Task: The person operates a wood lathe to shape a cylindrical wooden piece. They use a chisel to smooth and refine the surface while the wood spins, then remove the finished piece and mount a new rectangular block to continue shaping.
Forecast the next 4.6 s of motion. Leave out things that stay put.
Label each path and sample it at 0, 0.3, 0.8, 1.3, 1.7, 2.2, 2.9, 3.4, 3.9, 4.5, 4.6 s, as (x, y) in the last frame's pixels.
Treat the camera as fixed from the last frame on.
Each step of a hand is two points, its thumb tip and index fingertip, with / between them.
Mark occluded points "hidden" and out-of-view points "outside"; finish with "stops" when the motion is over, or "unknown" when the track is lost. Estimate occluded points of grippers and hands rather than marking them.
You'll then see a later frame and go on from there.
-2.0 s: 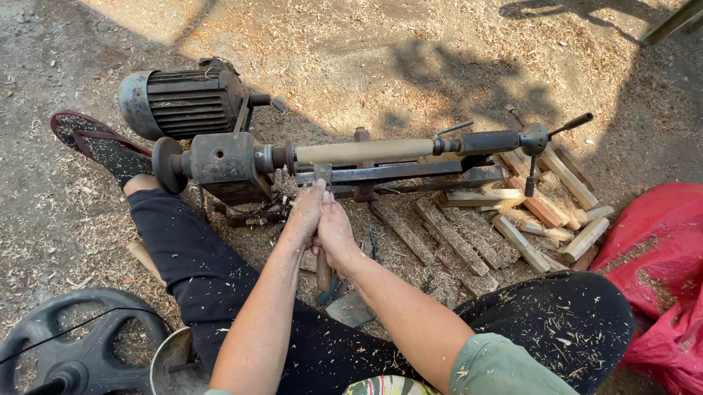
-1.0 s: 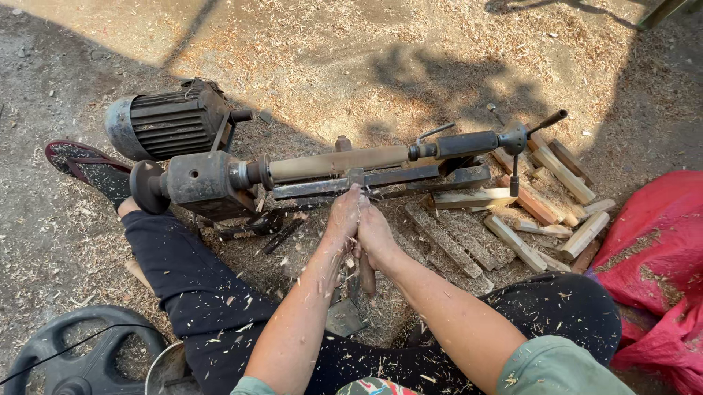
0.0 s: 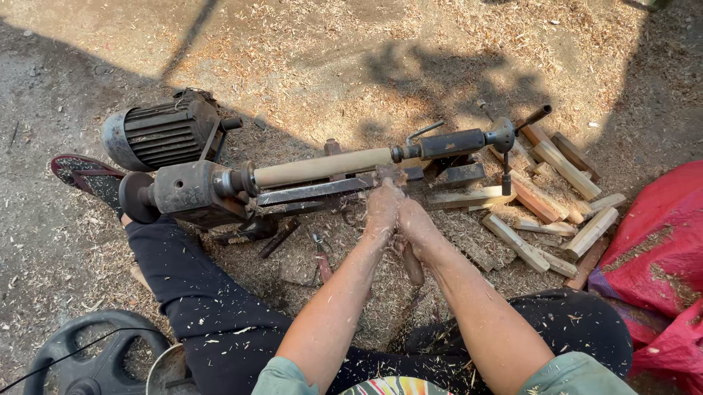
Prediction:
wide flat chisel with brown wooden handle: (400, 225) (412, 223) (396, 228) (372, 237) (352, 242) (331, 251) (309, 252) (290, 262) (313, 283) (300, 278) (300, 278)
narrow chisel with red handle: (361, 276) (361, 276) (361, 276) (361, 276) (361, 276) (361, 276) (361, 276) (361, 276) (379, 272) (397, 223) (400, 220)
left hand: (388, 178)/(399, 199) (395, 175)/(410, 195) (384, 180)/(401, 196) (365, 187)/(380, 205) (349, 191)/(365, 208) (331, 196)/(347, 214) (314, 200)/(327, 217) (284, 234)/(300, 243) (317, 258)/(308, 258) (388, 193)/(404, 208) (390, 189)/(408, 203)
right hand: (391, 193)/(380, 208) (399, 185)/(393, 209) (389, 200)/(382, 215) (370, 199)/(362, 220) (352, 207)/(345, 225) (333, 210)/(328, 231) (307, 216)/(299, 230) (330, 250)/(332, 257) (374, 268)/(382, 272) (397, 205)/(392, 227) (402, 203)/(393, 223)

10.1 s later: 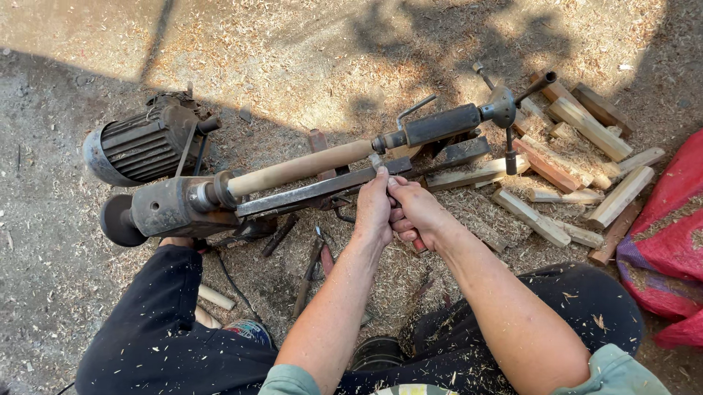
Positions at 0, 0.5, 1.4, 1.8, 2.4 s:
right hand: (388, 178)/(391, 196) (384, 180)/(388, 201) (380, 184)/(381, 207) (383, 185)/(384, 207) (383, 179)/(381, 197)

